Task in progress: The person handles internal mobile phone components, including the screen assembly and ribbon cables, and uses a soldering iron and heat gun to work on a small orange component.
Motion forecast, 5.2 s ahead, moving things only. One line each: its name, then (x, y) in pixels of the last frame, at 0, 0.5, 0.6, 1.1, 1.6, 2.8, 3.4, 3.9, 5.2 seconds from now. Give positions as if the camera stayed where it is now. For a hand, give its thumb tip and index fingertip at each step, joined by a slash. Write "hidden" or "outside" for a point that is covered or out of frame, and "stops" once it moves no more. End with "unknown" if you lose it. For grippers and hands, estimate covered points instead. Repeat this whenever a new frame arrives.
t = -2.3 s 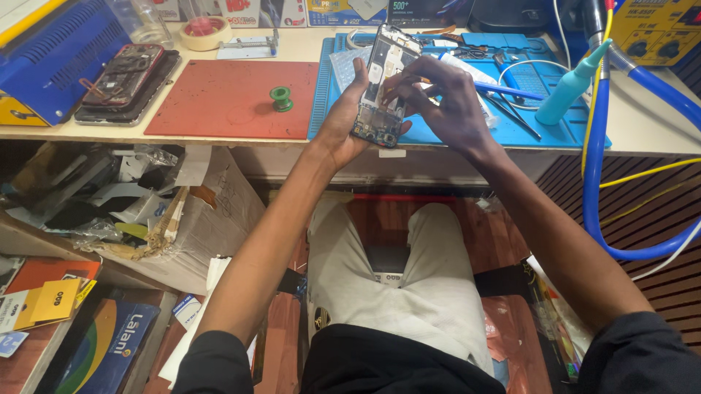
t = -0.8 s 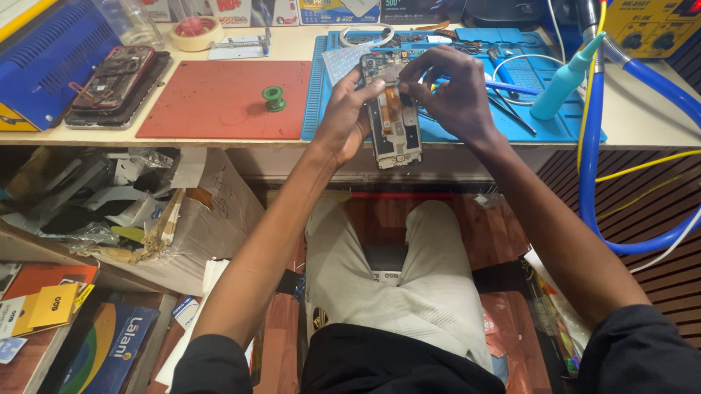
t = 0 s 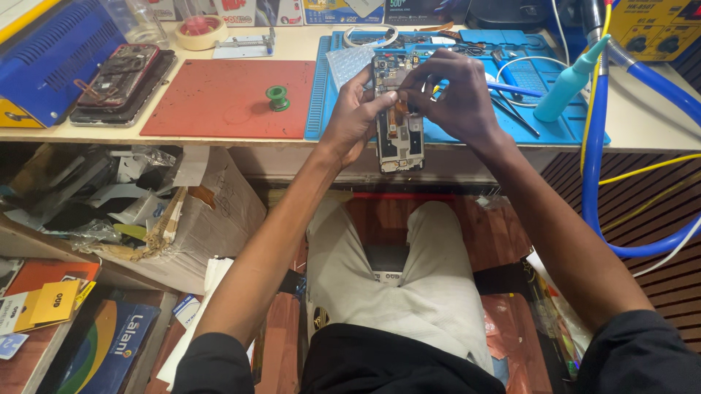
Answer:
opened phone chassis: (399, 112) (398, 111) (399, 111) (398, 112) (395, 115) (394, 116) (393, 116) (395, 115) (351, 96)
orange ribbon cable: (401, 112) (401, 112) (401, 112) (399, 112) (396, 112) (387, 101) (381, 100) (383, 97) (428, 49)
left hand: (396, 95)/(397, 64) (397, 95)/(396, 63) (396, 96)/(397, 65) (389, 86)/(396, 67) (384, 87)/(374, 50) (388, 81)/(381, 79) (376, 99)/(396, 74) (376, 103)/(397, 73) (349, 90)/(334, 44)
right hand: (402, 95)/(405, 83) (404, 97)/(409, 87) (404, 97)/(410, 86) (402, 95)/(411, 84) (407, 88)/(411, 79) (404, 111)/(408, 108) (403, 125)/(401, 119) (401, 122)/(403, 113) (433, 69)/(441, 54)

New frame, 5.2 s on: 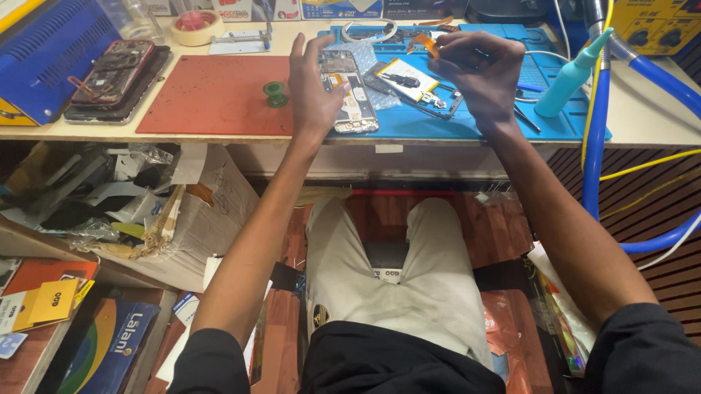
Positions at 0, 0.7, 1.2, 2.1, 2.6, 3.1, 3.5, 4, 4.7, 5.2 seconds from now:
opened phone chassis: (348, 93) (357, 77) (375, 92) (344, 93) (329, 91) stops
orange ribbon cable: (426, 45) (425, 64) (427, 65) (427, 46) (397, 94) (390, 100) (388, 104) (385, 118) (387, 121) (385, 125)
teal squeeze bottle: (566, 84) (566, 84) (566, 84) (566, 84) (566, 84) (566, 84) (549, 71) (465, 44) (442, 66) (442, 64)
left hand: (347, 86)/(331, 40) (351, 72)/(338, 39) (367, 86)/(362, 50) (333, 89)/(341, 61) (395, 70)/(392, 56) (393, 101)/(404, 74) (395, 99)/(402, 77) (394, 99)/(400, 89) (389, 103)/(389, 92) (392, 102)/(394, 94)
right hand: (431, 65)/(439, 49) (437, 77)/(434, 68) (436, 78)/(435, 68) (439, 69)/(441, 54) (408, 106)/(408, 100) (537, 18)/outside (542, 89)/(575, 45) (464, 66)/(458, 28) (434, 83)/(435, 54) (435, 79)/(436, 49)

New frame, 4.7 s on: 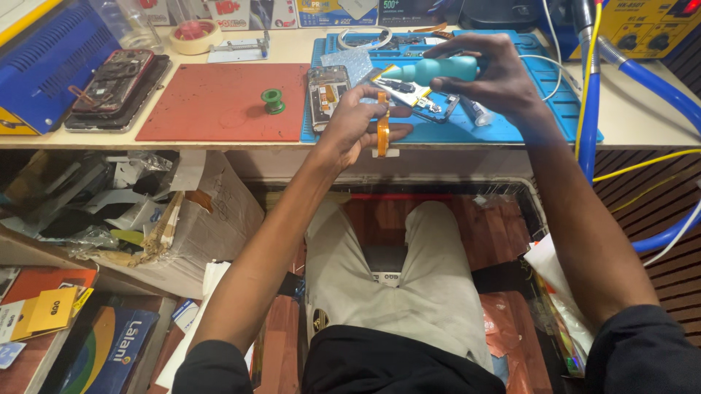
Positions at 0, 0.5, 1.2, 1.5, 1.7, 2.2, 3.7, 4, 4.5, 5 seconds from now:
teal squeeze bottle: (436, 71) (437, 68) (438, 70) (437, 72) (435, 71) (471, 37) (525, 50) stops
left hand: (385, 107)/(385, 97) (388, 106)/(390, 99) (391, 111)/(394, 106) stops
right hand: (429, 88)/(429, 59) (430, 83)/(430, 54) (431, 83)/(433, 62) (430, 85)/(432, 62) (430, 85)/(433, 62) (477, 47)/(481, 22) (518, 61)/(542, 53) (513, 67)/(545, 60) (518, 70)/(554, 64) (476, 78)/(469, 73)

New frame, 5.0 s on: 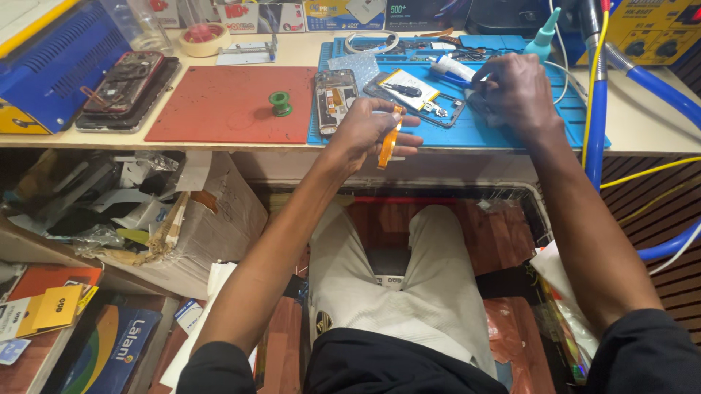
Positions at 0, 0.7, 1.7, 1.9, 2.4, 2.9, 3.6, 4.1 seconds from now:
blue toothbrush: (478, 84) (435, 91) (428, 96) (428, 96) (433, 94) (425, 97) (431, 96) (425, 96)
left hand: (400, 115)/(402, 112) (388, 104)/(395, 103) (390, 106)/(396, 100) (391, 106)/(400, 101) (389, 107)/(392, 99) (394, 107)/(399, 101) stops
right hand: (485, 84)/(478, 79) (446, 99)/(431, 82) (440, 103)/(425, 88) (438, 102)/(424, 88) (450, 103)/(435, 91) (436, 106)/(421, 88) (445, 103)/(428, 89) (435, 103)/(423, 89)

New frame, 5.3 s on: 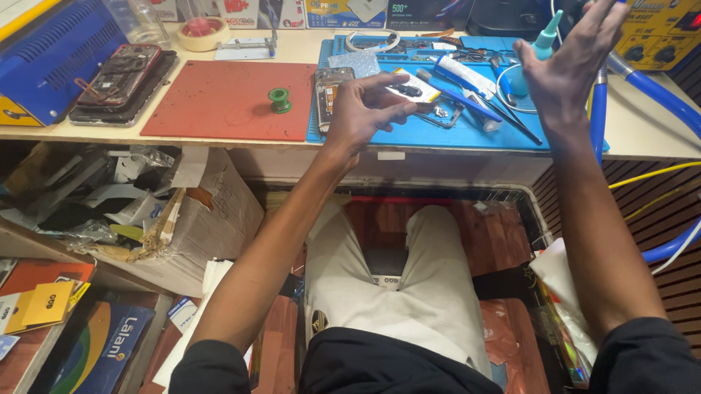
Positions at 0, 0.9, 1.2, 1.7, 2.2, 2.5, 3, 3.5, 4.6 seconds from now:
orange ribbon cable: (400, 103) (416, 104) (399, 110) (388, 123) (382, 130) stops
teal squeeze bottle: (533, 61) (454, 64) (447, 67) (439, 72) (444, 78) (446, 80) (443, 82) (479, 36) (528, 62)
left hand: (411, 109)/(406, 80) (391, 87)/(404, 79) (382, 90)/(381, 68) (398, 100)/(389, 80) (392, 106)/(398, 100) (394, 105)/(400, 104) (394, 107)/(398, 103) (393, 104)/(396, 102) (391, 107)/(392, 102)
right hand: (525, 49)/(590, 4) (440, 64)/(447, 30) (433, 72)/(441, 32) (425, 79)/(439, 45) (427, 95)/(433, 63) (438, 95)/(441, 65) (438, 98)/(441, 67) (483, 49)/(499, 16) (519, 68)/(591, 9)

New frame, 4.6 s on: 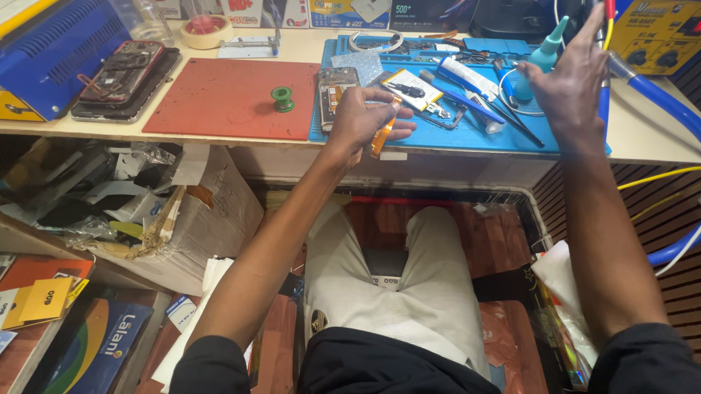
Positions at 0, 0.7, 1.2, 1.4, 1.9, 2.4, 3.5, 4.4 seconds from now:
blue toothbrush: (463, 98) (452, 52) (434, 89) (433, 85) (432, 90) (430, 88) (448, 114) (448, 114)
left hand: (396, 106)/(397, 100) (394, 97)/(398, 94) (392, 99)/(399, 94) (389, 95)/(389, 85) (394, 100)/(402, 92) (389, 92)/(394, 84) (389, 95)/(388, 89) (395, 101)/(398, 95)
right hand: (524, 69)/(599, 10) (472, 71)/(461, 57) (451, 92)/(443, 77) (452, 94)/(443, 76) (448, 95)/(439, 81) (447, 94)/(439, 78) (533, 55)/(530, 48) (622, 1)/outside

